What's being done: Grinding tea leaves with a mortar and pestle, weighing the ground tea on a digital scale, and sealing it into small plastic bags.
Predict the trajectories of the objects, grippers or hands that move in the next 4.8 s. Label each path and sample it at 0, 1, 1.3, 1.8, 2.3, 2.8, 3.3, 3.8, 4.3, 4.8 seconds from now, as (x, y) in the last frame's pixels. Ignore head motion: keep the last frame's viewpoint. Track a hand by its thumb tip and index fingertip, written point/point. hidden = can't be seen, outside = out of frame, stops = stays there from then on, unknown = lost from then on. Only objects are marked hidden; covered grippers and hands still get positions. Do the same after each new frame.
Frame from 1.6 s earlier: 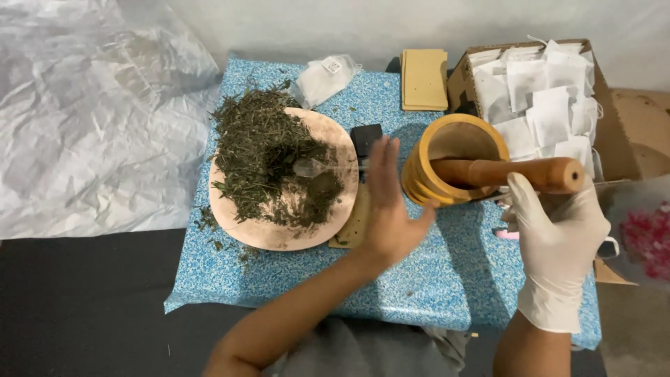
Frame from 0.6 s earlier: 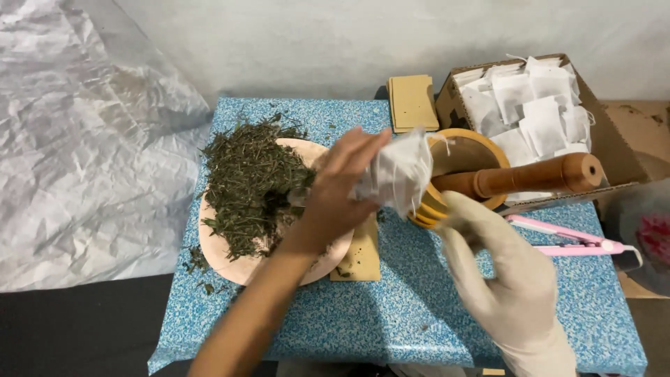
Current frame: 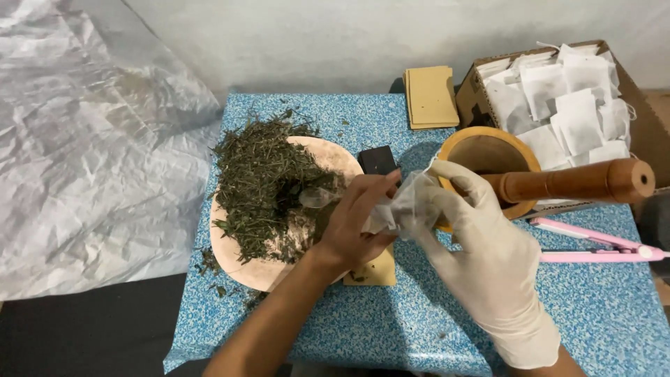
clear plastic packet: (403, 207) (407, 205) (409, 209) (403, 216) (408, 223) (404, 211) (385, 194) (395, 217) (404, 232) (395, 234)
white drawstring tea bag: hidden hidden hidden hidden hidden hidden hidden hidden (436, 221) (530, 262)
white drawstring tea bag: hidden (509, 221) (486, 173) (455, 198) (444, 196) (497, 198) (537, 201) (412, 300) stops
white drawstring tea bag: hidden hidden hidden hidden (420, 207) (442, 206) (450, 234) (391, 269) stops
left hand: (410, 228)/(395, 178) (399, 233)/(379, 168) (404, 235)/(381, 170) (410, 234)/(389, 177) (406, 241)/(397, 201) (404, 231)/(381, 174) (386, 220)/(362, 164) (392, 228)/(371, 190) (403, 237)/(379, 196) (391, 236)/(362, 198)
right hand: (418, 220)/(428, 189) (548, 220)/(534, 218) (492, 203)/(512, 186) (434, 219)/(455, 187) (419, 225)/(440, 209) (478, 217)/(506, 212) (518, 241)/(539, 226) (479, 285)/(495, 252) (465, 242)/(466, 205) (562, 300)/(566, 252)

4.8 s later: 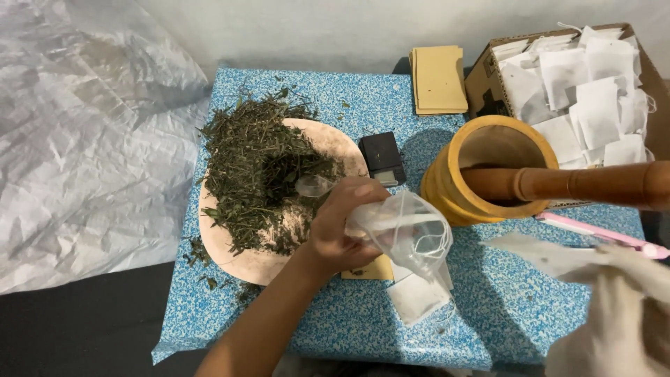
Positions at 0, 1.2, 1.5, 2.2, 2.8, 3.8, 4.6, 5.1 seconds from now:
clear plastic packet: (406, 228) (387, 231) (352, 126) (366, 90) stops
white drawstring tea bag: (544, 257) (454, 268) (448, 262) (490, 242) (419, 255) (408, 238) (406, 254) (405, 242)
left hand: (400, 230)/(373, 189) (411, 226)/(358, 183) (377, 147)/(339, 94) unknown
right hand: (577, 296)/(584, 247) (482, 273)/(482, 263) (477, 268)/(482, 254) (517, 256)/(520, 248) (443, 267)/(456, 246) (420, 247)/(419, 230) (429, 261)/(408, 247) (421, 250)/(409, 240)

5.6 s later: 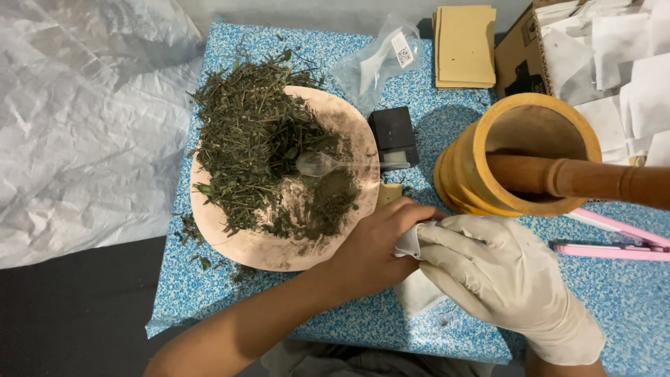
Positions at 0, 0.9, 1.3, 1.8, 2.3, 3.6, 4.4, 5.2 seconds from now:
clear plastic spoon: (327, 164) (361, 162) (357, 155) (371, 155) (366, 187) (367, 162) (374, 150) (353, 176)
white drawstring tea bag: (411, 241) (314, 142) (308, 149) (292, 147) (302, 145) (349, 166) (326, 149) (326, 193)
left hand: (426, 261)/(439, 216) (350, 144)/(331, 135) (327, 133)/(316, 128) (315, 133)/(297, 128) (324, 138)/(306, 126) (345, 172)/(341, 151) (329, 160)/(321, 137) (324, 206)/(325, 184)
right hand: (428, 262)/(422, 242) (379, 172)/(377, 150) (357, 163)/(359, 156) (391, 163)/(384, 159) (381, 192)/(372, 174) (384, 157)/(379, 150) (412, 139)/(415, 134) (375, 186)/(351, 172)

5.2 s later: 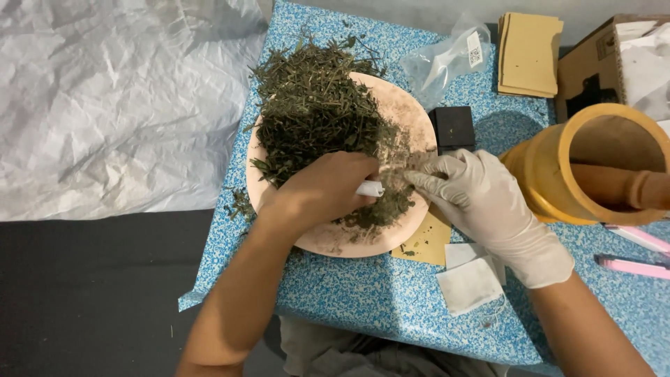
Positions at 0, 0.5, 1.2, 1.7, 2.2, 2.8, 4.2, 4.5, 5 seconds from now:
clear plastic spoon: (394, 176) (401, 181) (415, 175) (398, 169) (407, 159) (415, 159) hidden hidden (363, 129)
white drawstring tea bag: (370, 188) (367, 168) (388, 167) (391, 171) (391, 161) (387, 166) (351, 143) (350, 142) (339, 141)
left hand: (366, 201)/(369, 180) (377, 179)/(376, 164) (383, 187)/(392, 151) (397, 180)/(400, 157) (398, 176)/(408, 136) (395, 175)/(401, 148) (386, 133)/(379, 124) (384, 134)/(379, 125) (375, 134)/(366, 119)
right hand: (425, 188)/(405, 171) (431, 191)/(422, 173) (464, 189)/(462, 171) (423, 151)/(437, 160) (433, 140)/(447, 153) (472, 130)/(474, 144) (455, 209)/(457, 206) (453, 212)/(451, 202) (452, 216)/(466, 197)

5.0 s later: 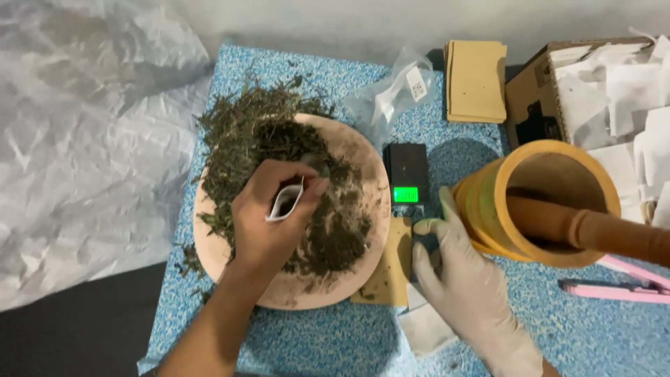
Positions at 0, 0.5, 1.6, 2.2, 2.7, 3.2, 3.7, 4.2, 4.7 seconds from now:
white drawstring tea bag: (285, 202) (293, 216) (418, 213) (408, 173) (411, 174) stops
left hand: (322, 189)/(310, 176) (332, 203)/(322, 186) (405, 213)/(404, 204) (402, 169)/(390, 164) (398, 212)/(404, 174) (404, 200)/(404, 178) (405, 202)/(403, 180) (403, 191)/(401, 178) (404, 186)/(400, 170)
right hand: (419, 255)/(430, 235) (417, 256)/(426, 236) (421, 240)/(418, 236) (406, 253)/(412, 252) (405, 262)/(409, 253) stops

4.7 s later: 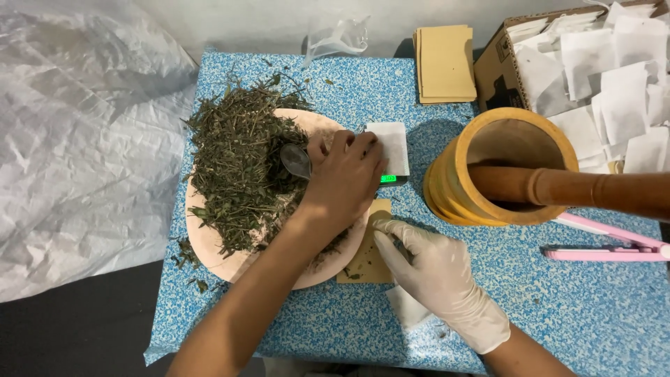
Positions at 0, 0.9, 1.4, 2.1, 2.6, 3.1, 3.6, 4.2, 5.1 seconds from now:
white drawstring tea bag: (388, 149) (387, 149) (387, 149) (388, 148) (400, 186) (593, 290) outside (629, 65) (629, 65)
white drawstring tea bag: (408, 308) (408, 308) (408, 308) (408, 308) (408, 308) (408, 308) (408, 308) (408, 308) (407, 282)
left hand: (382, 166)/(378, 151) (349, 163)/(350, 139) (345, 163)/(349, 138) (385, 131)/(372, 118) (404, 183)/(396, 182) (476, 307)/(477, 278) (417, 279)/(419, 251) (358, 256)/(359, 233) (405, 309)/(395, 271)
right hand: (384, 240)/(386, 230) (386, 240)/(386, 227) (382, 254)/(374, 240) (370, 249)/(375, 243) (421, 273)/(428, 239) (618, 301)/(603, 310) outside (535, 302)/(542, 278) (432, 304)/(438, 293)

